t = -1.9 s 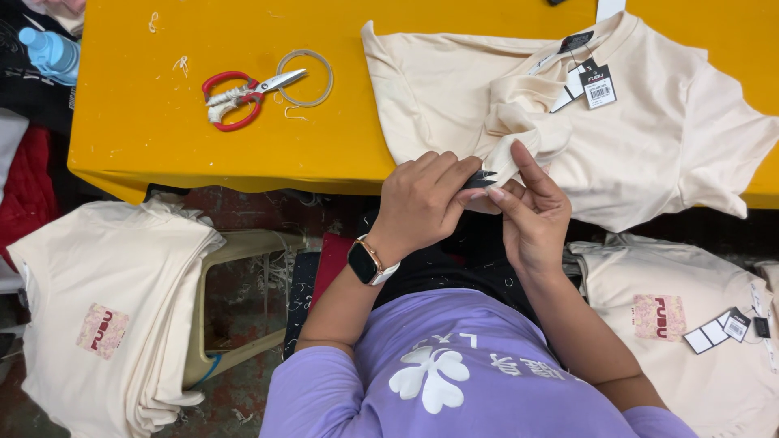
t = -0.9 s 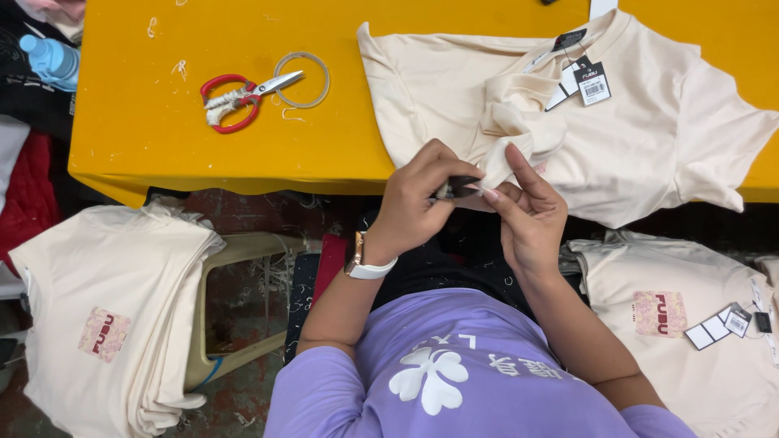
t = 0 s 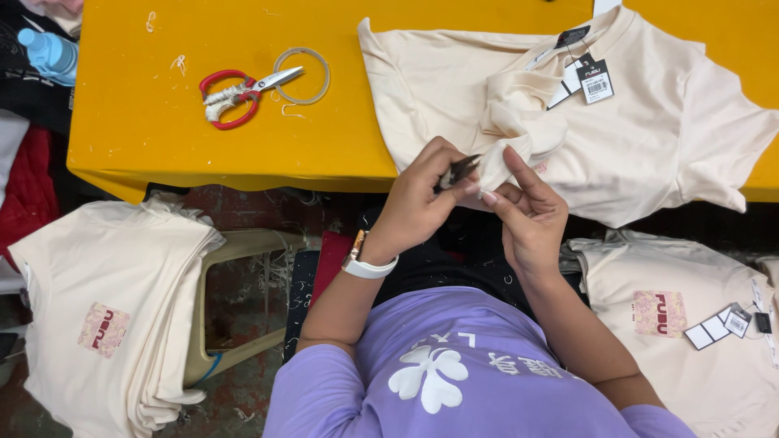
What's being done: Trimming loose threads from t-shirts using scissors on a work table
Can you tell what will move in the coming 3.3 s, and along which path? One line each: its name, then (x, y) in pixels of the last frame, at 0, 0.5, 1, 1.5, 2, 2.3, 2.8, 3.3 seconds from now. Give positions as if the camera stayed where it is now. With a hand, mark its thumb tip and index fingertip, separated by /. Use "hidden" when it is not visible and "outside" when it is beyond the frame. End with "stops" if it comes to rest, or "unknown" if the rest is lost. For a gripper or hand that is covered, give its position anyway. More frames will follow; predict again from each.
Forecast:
black thread snips: (454, 174) (455, 183) (447, 174) (479, 182) (479, 181) (485, 186) (429, 43) (272, 101)
left hand: (478, 183)/(472, 173) (469, 193)/(458, 176) (476, 197)/(457, 166) (492, 192)/(480, 172) (490, 191)/(478, 171) (495, 194)/(483, 173) (422, 53)/(430, 37) (352, 88)/(354, 115)
right hand: (482, 195)/(511, 149) (487, 196)/(514, 150) (489, 194)/(516, 149) (509, 194)/(535, 152) (506, 193)/(535, 151) (505, 194)/(534, 151) (580, 178)/(616, 139) (653, 211)/(658, 192)

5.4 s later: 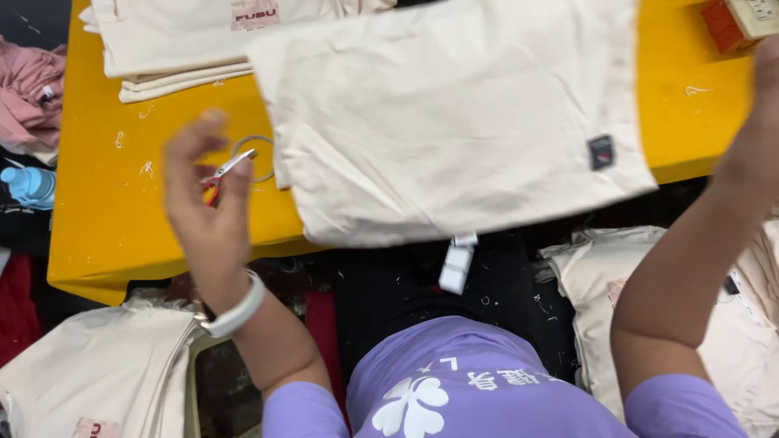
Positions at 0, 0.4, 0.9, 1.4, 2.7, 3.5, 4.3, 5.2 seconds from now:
cream FUBU t-shirt: (456, 122) (457, 132) (450, 126) (442, 126) (449, 126) (435, 151) (441, 135) (454, 130)
left hand: (245, 156)/(217, 121) (406, 229)/(407, 218) (382, 217)/(391, 200) (415, 228)/(414, 207) (436, 204)/(441, 189) (283, 234)/(281, 222) (215, 217)/(220, 198) (273, 227)/(256, 195)
right hand: (767, 46)/(757, 34) (417, 225)/(413, 219) (455, 186)/(449, 194) (519, 145)/(506, 141) (439, 203)/(444, 202) (605, 187)/(602, 187) (648, 182)/(637, 166) unknown

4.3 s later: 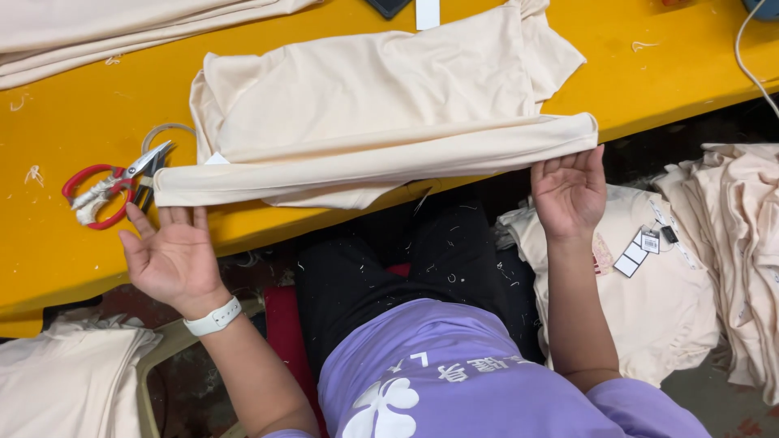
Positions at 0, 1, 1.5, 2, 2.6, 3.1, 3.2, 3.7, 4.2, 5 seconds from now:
cream FUBU t-shirt: (383, 116) (397, 110) (392, 128) (393, 130) (388, 134) (410, 115) (412, 107) (386, 100) (387, 106) (390, 108)
red-handled scissors: (116, 185) (116, 185) (116, 185) (116, 185) (116, 185) (116, 185) (116, 185) (80, 181) (367, 198) (403, 195)
left hand: (124, 235)/(127, 210) (196, 243)/(171, 204) (214, 255)/(221, 202) (285, 239)/(240, 212) (264, 237)/(233, 223) (58, 165)/(33, 105) (91, 137)/(62, 113) (100, 204)/(79, 203) (401, 202)/(375, 197) (411, 207)/(396, 195)

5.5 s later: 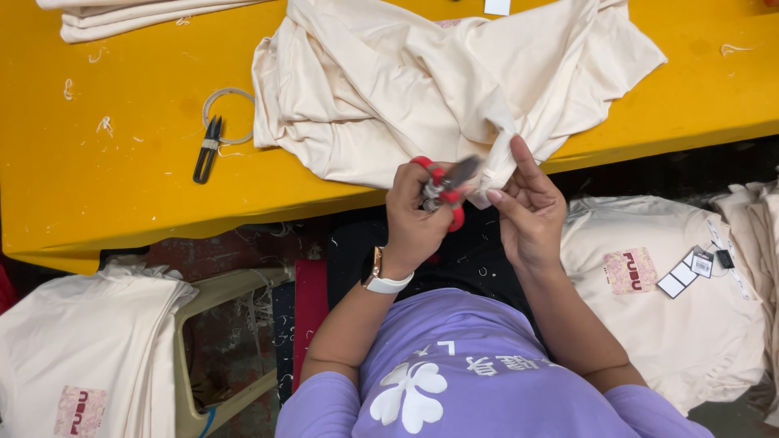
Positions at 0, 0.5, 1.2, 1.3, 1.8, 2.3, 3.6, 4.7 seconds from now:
red-handled scissors: (447, 186) (439, 207) (452, 214) (449, 212) (455, 178) (461, 174) (433, 207) (428, 169)
left hand: (473, 187)/(450, 183) (446, 225)/(441, 185) (445, 235)/(446, 215) (445, 232)/(445, 215) (474, 196)/(457, 177) (467, 195)/(457, 172) (439, 232)/(446, 201) (455, 193)/(440, 169)
right hand: (487, 194)/(518, 140) (495, 195)/(527, 138) (486, 197)/(522, 145) (486, 195)/(523, 141) (481, 199)/(520, 140) (481, 203)/(516, 144) (483, 199)/(526, 142) (478, 208)/(501, 154)

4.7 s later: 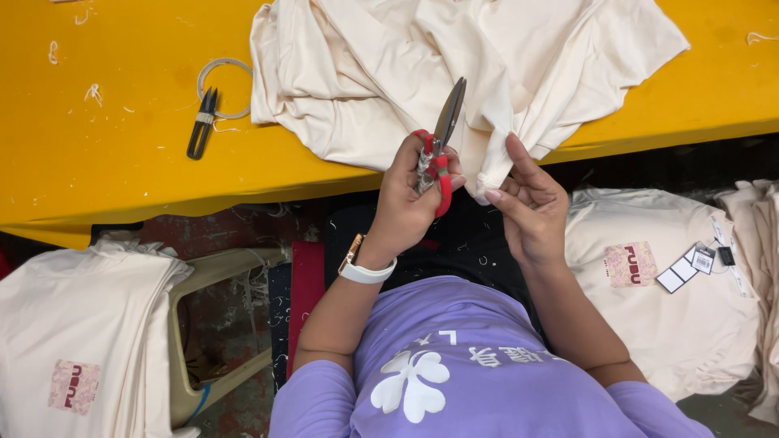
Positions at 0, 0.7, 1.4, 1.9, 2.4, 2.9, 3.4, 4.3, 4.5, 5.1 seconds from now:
red-handled scissors: (438, 152) (463, 165) (444, 215) (435, 200) (460, 165) (451, 151) (451, 149) (451, 167) (457, 172) (433, 177)
left hand: (466, 179)/(451, 153) (474, 188)/(465, 165) (436, 240)/(446, 200) (444, 221)/(445, 194) (468, 192)/(463, 170) (472, 185)/(462, 157) (468, 183)/(461, 156) (474, 185)/(462, 164) (460, 185)/(458, 168) (468, 200)/(453, 175)

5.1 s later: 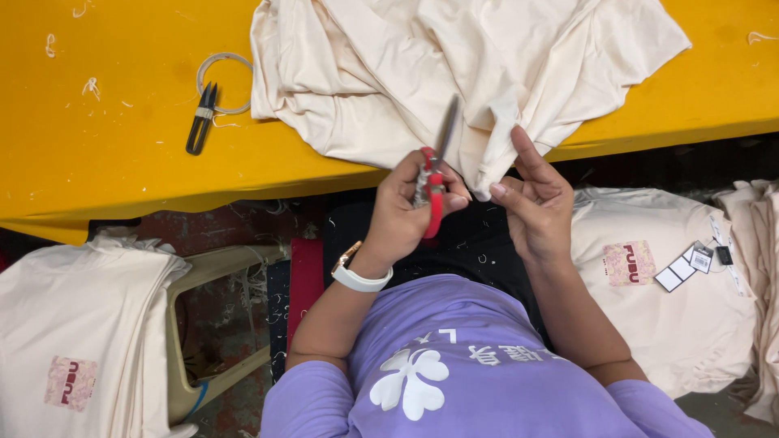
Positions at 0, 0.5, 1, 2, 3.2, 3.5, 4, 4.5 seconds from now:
red-handled scissors: (436, 174) (423, 170) (420, 199) (425, 203) (435, 211) (434, 214) stops
left hand: (471, 198)/(456, 172) (450, 193)/(439, 170) (397, 218)/(413, 188) (442, 216)/(430, 204) (425, 242)/(428, 213) (422, 245)/(425, 219) (427, 246)/(431, 220) (427, 247)/(431, 223)
right hand: (491, 190)/(518, 133) (492, 191)/(517, 134) (485, 198)/(517, 134) (478, 177)/(485, 126) (464, 186)/(495, 138) (472, 181)/(498, 141) (477, 182)/(498, 144) (476, 187)/(497, 146)

